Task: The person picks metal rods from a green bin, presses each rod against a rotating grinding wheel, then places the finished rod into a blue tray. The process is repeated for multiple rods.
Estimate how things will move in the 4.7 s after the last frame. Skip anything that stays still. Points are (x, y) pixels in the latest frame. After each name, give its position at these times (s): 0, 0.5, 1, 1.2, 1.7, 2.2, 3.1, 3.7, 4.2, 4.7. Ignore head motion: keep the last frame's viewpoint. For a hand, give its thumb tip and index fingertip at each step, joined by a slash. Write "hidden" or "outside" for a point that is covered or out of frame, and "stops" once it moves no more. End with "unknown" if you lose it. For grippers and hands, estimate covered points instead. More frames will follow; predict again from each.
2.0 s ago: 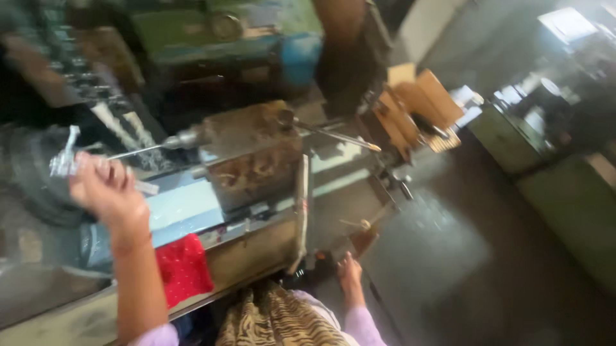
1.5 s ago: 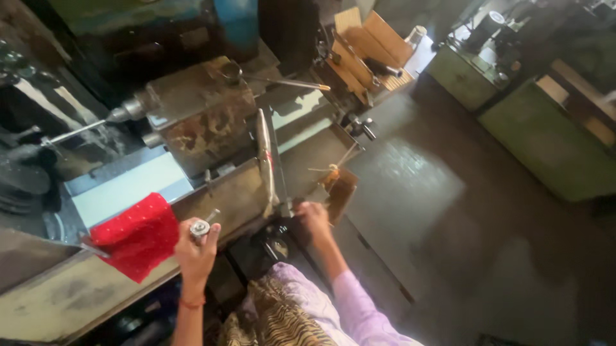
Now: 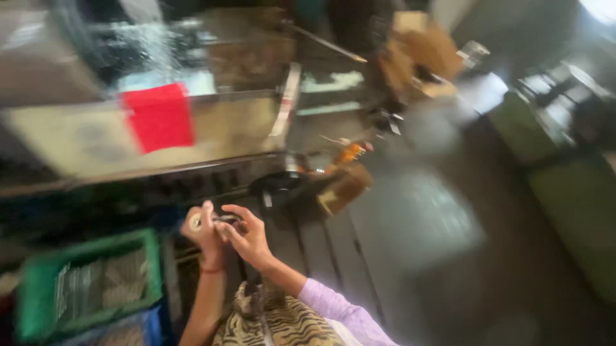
steel rod: (197, 223) (115, 270) hidden hidden hidden hidden hidden hidden hidden hidden
steel rod: hidden hidden hidden hidden hidden (114, 338) (304, 229) (274, 217) (292, 194) (287, 192)
metal ring clamp with screw: (197, 222) (168, 212) (207, 230) (182, 234) (172, 246) (193, 230) (311, 206) (293, 192) (294, 191) (289, 188)
small metal wrench: (228, 219) hidden hidden hidden hidden hidden (335, 221) (311, 203) stops
left hand: (210, 203)/(213, 217) (131, 250)/(127, 254) outside outside outside outside (317, 215)/(316, 203) (303, 194)/(302, 196) (309, 196)/(304, 196) (303, 193)/(299, 191)
right hand: (224, 223)/(226, 208) (196, 215)/(194, 211) (223, 232)/(224, 228) (204, 234)/(206, 229) (193, 245)/(195, 238) (214, 232)/(216, 227) (332, 219)/(331, 215) (309, 206)/(317, 205) (312, 205)/(317, 204) (311, 219)/(314, 216)

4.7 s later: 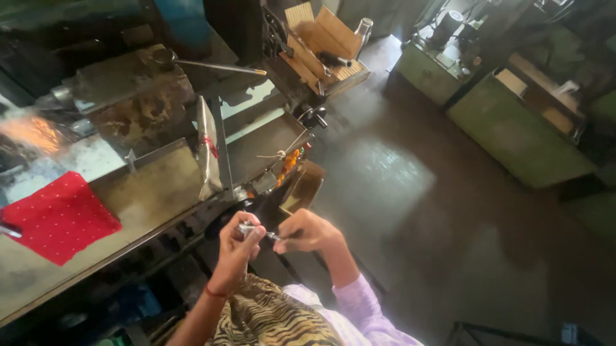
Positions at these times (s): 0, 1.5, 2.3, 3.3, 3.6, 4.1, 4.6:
steel rod: hidden hidden hidden outside (5, 116) (12, 96) (19, 111)
steel rod: (244, 234) (96, 253) (36, 127) (38, 128) (33, 123) (6, 99) (8, 114)
metal ring clamp with screw: (245, 229) (101, 251) outside (3, 127) (4, 124) outside outside
small metal wrench: (274, 236) (212, 196) hidden hidden hidden hidden hidden
left hand: (261, 228)/(256, 226) (116, 248)/(105, 243) outside outside outside outside (2, 94)/outside
right hand: (279, 250)/(281, 244) (215, 201)/(222, 198) (231, 47)/(249, 57) (242, 47)/(259, 63) (244, 52)/(259, 67) (244, 45)/(257, 59) (244, 42)/(257, 59)

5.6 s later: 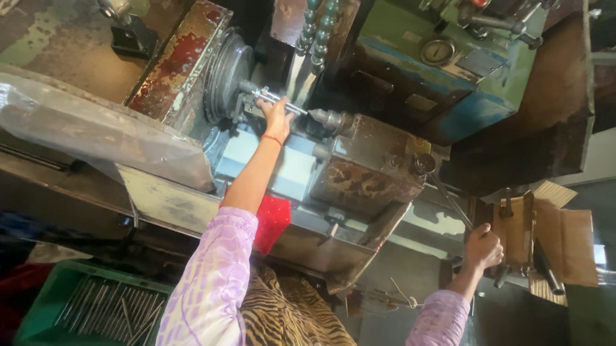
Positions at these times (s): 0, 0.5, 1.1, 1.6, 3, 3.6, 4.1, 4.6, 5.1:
steel rod: (283, 104) (280, 102) (272, 102) (255, 142) (281, 329) (149, 322) hidden hidden hidden
metal ring clamp with screw: (267, 93) (265, 95) (256, 96) (241, 111) (282, 330) outside outside outside outside
left hand: (289, 93)/(263, 82) (287, 89)/(261, 80) (285, 88)/(259, 83) (250, 113)/(245, 127) (302, 323)/(293, 340) (178, 315)/(169, 306) outside outside outside
right hand: (490, 215)/(483, 229) (483, 219)/(477, 233) (480, 232)/(483, 240) (379, 304)/(375, 312) outside/(311, 340) outside outside outside outside

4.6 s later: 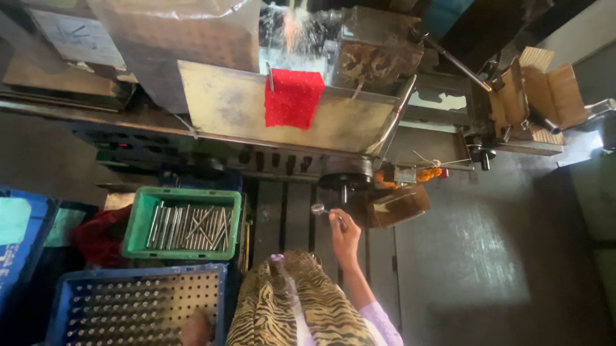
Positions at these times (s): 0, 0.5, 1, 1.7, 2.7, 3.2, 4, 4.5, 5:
steel rod: hidden hidden (306, 198) (373, 216) (365, 184) (359, 198) (352, 205) (277, 204) (232, 189)
metal ring clamp with screw: (319, 209) (315, 212) (313, 193) (381, 214) (366, 182) (375, 178) (361, 187) (280, 172) (223, 157)
small metal wrench: hidden hidden hidden hidden (381, 196) (386, 200) (375, 204) (362, 179) hidden
left hand: (212, 311)/(201, 302) (196, 313)/(190, 315) (306, 204)/(303, 184) (389, 223)/(390, 207) (382, 185)/(376, 182) (386, 186)/(384, 184) (374, 187)/(370, 187) (277, 170)/(273, 177) (221, 155)/(221, 166)
right hand: (332, 216)/(333, 212) (328, 218)/(329, 214) (336, 200)/(332, 195) (395, 205)/(393, 217) (382, 196)/(384, 191) (385, 212)/(384, 213) (380, 215)/(378, 215) (356, 179)/(353, 181) (307, 115)/(310, 124)

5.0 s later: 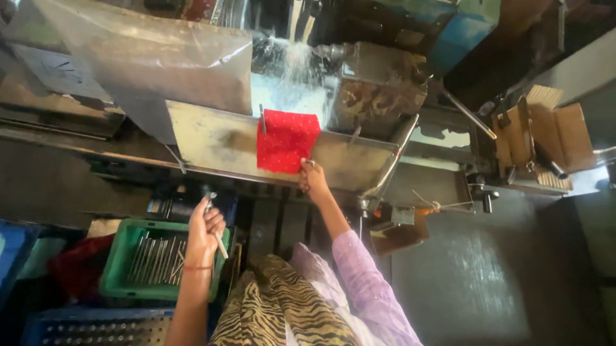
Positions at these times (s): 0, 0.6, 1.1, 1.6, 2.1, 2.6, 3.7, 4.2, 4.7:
steel rod: hidden hidden hidden hidden (293, 44) (304, 47) (287, 49) (289, 36) (290, 150)
steel rod: (216, 232) (308, 89) (306, 71) (302, 69) (299, 62) (303, 47) (290, 41) stops
metal ring clamp with screw: hidden hidden hidden (272, 41) (274, 39) (287, 31) (269, 45) (269, 9) (283, 134)
metal ring clamp with screw: (209, 197) (296, 64) (284, 57) (280, 57) (282, 51) (285, 38) (270, 42) (272, 39) (273, 33)
left hand: (206, 194)/(206, 207) (309, 58)/(302, 61) (297, 34)/(286, 40) (290, 39)/(284, 41) (293, 35)/(285, 30) (308, 27)/(294, 22) (290, 32)/(268, 30) (287, 10)/(282, 18) (275, 127)/(287, 137)
right hand: (301, 155)/(304, 164) (441, 115)/(438, 111) (484, 102)/(484, 121) (488, 106)/(487, 124) (485, 110)/(484, 127) (492, 104)/(488, 122) (485, 110)/(484, 125) (404, 210)/(400, 218) (396, 151)/(398, 153)

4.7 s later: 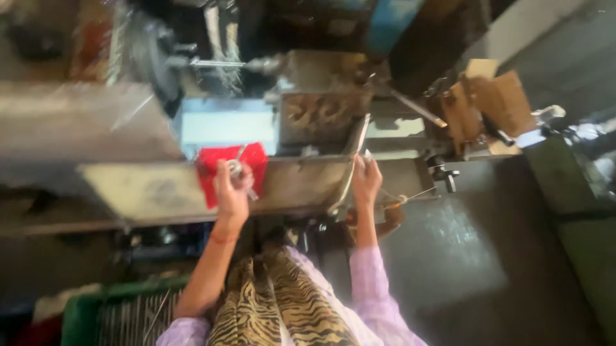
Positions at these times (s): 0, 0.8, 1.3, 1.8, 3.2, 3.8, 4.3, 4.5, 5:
steel rod: (244, 183) (253, 219) (272, 234) (257, 254) (148, 334) hidden hidden hidden hidden
steel rod: hidden hidden hidden hidden hidden hidden hidden outside (239, 294)
metal ring clamp with screw: (233, 167) (248, 212) (267, 228) (231, 240) (147, 331) (236, 287) (259, 281) (259, 287) (253, 290)
small metal wrench: (367, 156) (285, 227) (321, 234) (341, 150) (177, 321) hidden hidden hidden hidden
left hand: (221, 162)/(238, 169) (252, 207)/(254, 206) (275, 225)/(270, 223) (243, 228)/(241, 227) (154, 313)/(163, 315) outside outside outside (228, 300)/(229, 281)
right hand: (355, 158)/(357, 158) (280, 225)/(286, 225) (318, 226)/(322, 230) (329, 142)/(339, 142) (165, 328)/(163, 314) (260, 288)/(260, 281) (279, 288)/(280, 278) (277, 291)/(277, 284) (280, 293)/(276, 286)

